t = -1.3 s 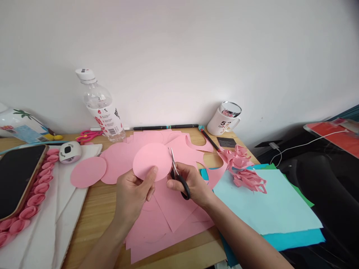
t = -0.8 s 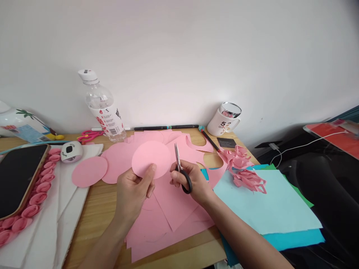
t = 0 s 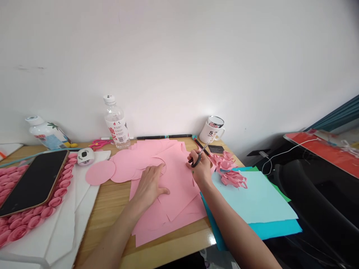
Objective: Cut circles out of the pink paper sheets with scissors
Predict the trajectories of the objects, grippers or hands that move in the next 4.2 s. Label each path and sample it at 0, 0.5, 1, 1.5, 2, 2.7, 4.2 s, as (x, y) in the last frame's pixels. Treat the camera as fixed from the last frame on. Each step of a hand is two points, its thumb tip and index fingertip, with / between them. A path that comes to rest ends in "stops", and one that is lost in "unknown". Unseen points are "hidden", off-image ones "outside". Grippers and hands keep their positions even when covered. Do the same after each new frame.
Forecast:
black-handled scissors: (200, 155) (190, 157) (205, 158) (181, 169) (178, 167) (169, 181) (180, 168)
pink paper sheet with cutouts: (176, 182) (176, 182) (174, 174) (166, 157) (163, 158) (145, 156) (158, 160)
left hand: (167, 191)/(166, 167) (168, 188)/(168, 168) (167, 172)/(170, 168) (159, 173)/(155, 167) (169, 184)/(161, 170) (147, 159)/(146, 155) (171, 173)/(167, 165)
right hand: (191, 150)/(193, 153) (182, 154)/(183, 158) (197, 150)/(199, 150) (173, 166)/(177, 155) (174, 168)/(172, 158) (165, 191)/(167, 188) (171, 167)/(178, 175)

